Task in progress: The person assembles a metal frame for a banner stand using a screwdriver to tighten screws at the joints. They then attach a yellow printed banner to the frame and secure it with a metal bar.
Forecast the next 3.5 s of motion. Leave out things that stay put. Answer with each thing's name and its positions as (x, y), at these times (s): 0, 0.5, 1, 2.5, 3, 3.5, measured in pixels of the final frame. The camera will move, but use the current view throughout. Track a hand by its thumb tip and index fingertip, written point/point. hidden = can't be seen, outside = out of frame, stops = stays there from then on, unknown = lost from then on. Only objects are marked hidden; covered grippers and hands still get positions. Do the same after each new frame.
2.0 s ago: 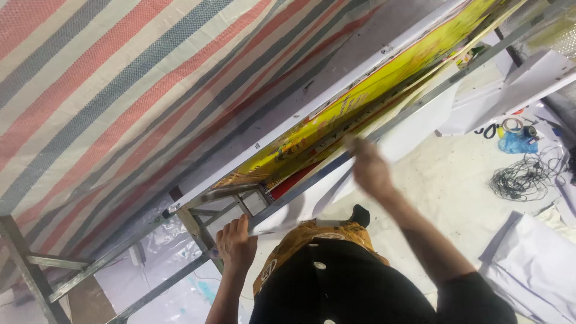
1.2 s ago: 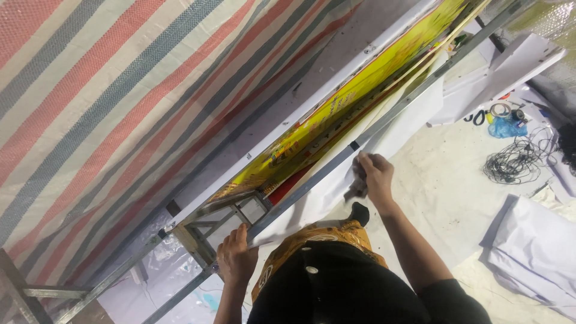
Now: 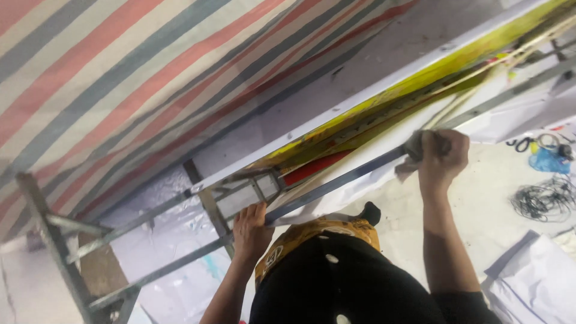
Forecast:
grey cloth rag: (414, 153) (349, 183) (320, 189) (466, 283) (490, 291) outside
left hand: (269, 222)/(265, 210) (256, 229)/(235, 213) (248, 232)/(237, 230) unknown
right hand: (432, 137)/(438, 136) (309, 192)/(299, 190) (283, 208)/(278, 207) (470, 276)/(471, 269) (514, 278)/(520, 277) outside

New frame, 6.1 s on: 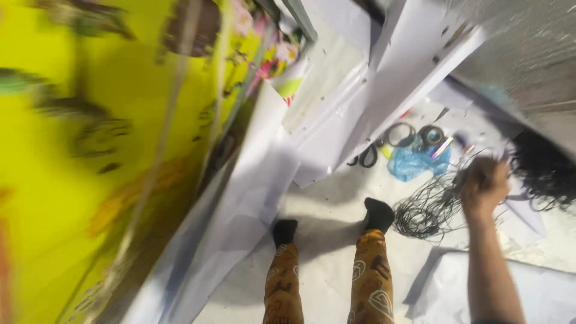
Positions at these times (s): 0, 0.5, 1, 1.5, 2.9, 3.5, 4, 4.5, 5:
grey cloth rag: (477, 176) outside outside outside outside hidden hidden hidden hidden
left hand: (316, 309)/(321, 315) outside/(285, 317) outside outside outside outside outside outside outside
right hand: (477, 171)/(472, 166) outside outside outside outside outside outside outside outside

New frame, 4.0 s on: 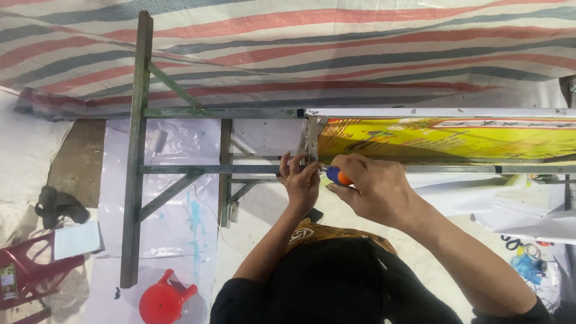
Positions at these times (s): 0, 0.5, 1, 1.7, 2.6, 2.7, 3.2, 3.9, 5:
grey cloth rag: hidden hidden hidden (414, 180) (415, 182) (414, 179) (421, 189) (434, 189) (419, 177)
right hand: (330, 183)/(333, 163) (331, 174)/(344, 149) (342, 177)/(342, 165) (337, 182)/(338, 170) (354, 196)/(338, 187) (354, 194)/(339, 189) (342, 182)/(345, 164) (339, 182)/(345, 155) (336, 181)/(347, 158)

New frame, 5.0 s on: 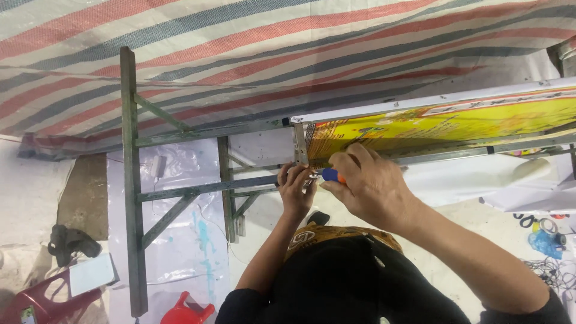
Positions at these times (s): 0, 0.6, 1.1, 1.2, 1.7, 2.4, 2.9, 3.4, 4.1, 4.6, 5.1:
grey cloth rag: (402, 170) (369, 213) (419, 182) (410, 179) (399, 170) (395, 177) (407, 209) (383, 185) (398, 199) (388, 202) (378, 205)
blue and orange screwdriver: (328, 175) (324, 187) (335, 172) (331, 175) (334, 170) (327, 176) hidden hidden (324, 170) (314, 176) (312, 169)
left hand: (316, 178)/(312, 173) (319, 176)/(313, 175) (315, 174)/(314, 175) (316, 173)/(313, 174) (316, 174)/(313, 176) (315, 174)/(314, 175) (314, 175)/(311, 174) (305, 183)/(307, 175) (316, 174)/(316, 173) (310, 174)/(311, 172) (310, 172)/(309, 172)
right hand: (323, 184)/(330, 161) (326, 194)/(302, 198) (324, 177)/(348, 163) (326, 183)/(341, 167) (323, 190)/(316, 172) (343, 191)/(327, 183) (329, 186)/(333, 160) (334, 192)/(319, 180) (311, 175)/(335, 169) (305, 187)/(309, 175) (305, 181)/(322, 167)

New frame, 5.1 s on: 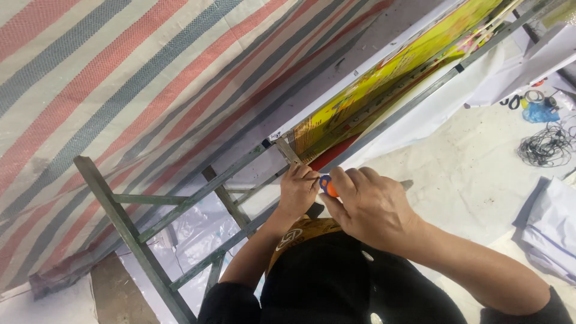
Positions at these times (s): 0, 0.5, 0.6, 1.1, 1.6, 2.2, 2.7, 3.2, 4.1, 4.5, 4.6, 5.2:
grey cloth rag: (406, 185) (403, 189) (402, 190) (384, 179) (411, 193) (401, 187) (397, 191) (414, 198) (397, 193) (410, 196) (409, 196) (396, 196)
right hand: (325, 198)/(334, 176) (340, 199)/(324, 166) (330, 202)/(321, 165) (331, 206)/(314, 193) (324, 200)/(337, 174) (333, 199)/(327, 185) (327, 205)/(327, 187) (336, 194)/(343, 182) (340, 213)/(318, 196) (318, 203)/(329, 177) (322, 199)/(335, 180) (333, 210)/(312, 186)

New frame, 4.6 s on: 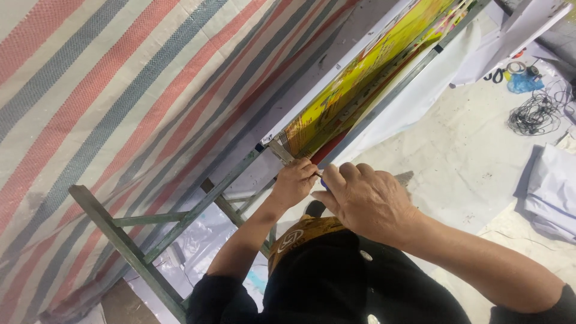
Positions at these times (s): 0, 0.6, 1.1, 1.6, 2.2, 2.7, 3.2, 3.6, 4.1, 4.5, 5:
grey cloth rag: (404, 181) (391, 183) (405, 188) (391, 184) (390, 177) (388, 179) (397, 185) (391, 177) (380, 166) (409, 174) (387, 162)
blue and orange screwdriver: (323, 182) (321, 183) (318, 177) (317, 177) (319, 179) (318, 178) (319, 180) (320, 172) (314, 173) (326, 173) (315, 164)
left hand: (315, 174)/(314, 173) (314, 169)/(314, 172) (317, 176)/(311, 177) (314, 179)/(314, 175) (309, 175)/(312, 180) (310, 176)/(312, 179) (312, 174)/(307, 180) (311, 178)/(307, 179) (310, 182)/(307, 183) (314, 179)/(310, 177) (309, 176)/(305, 181)
right hand: (319, 196)/(329, 175) (332, 205)/(308, 185) (322, 195)/(327, 170) (329, 206)/(311, 187) (341, 201)/(317, 191) (341, 198)/(315, 187) (316, 196)/(328, 172) (328, 195)/(313, 175) (346, 189)/(315, 183) (324, 184)/(335, 166) (339, 188)/(322, 176)

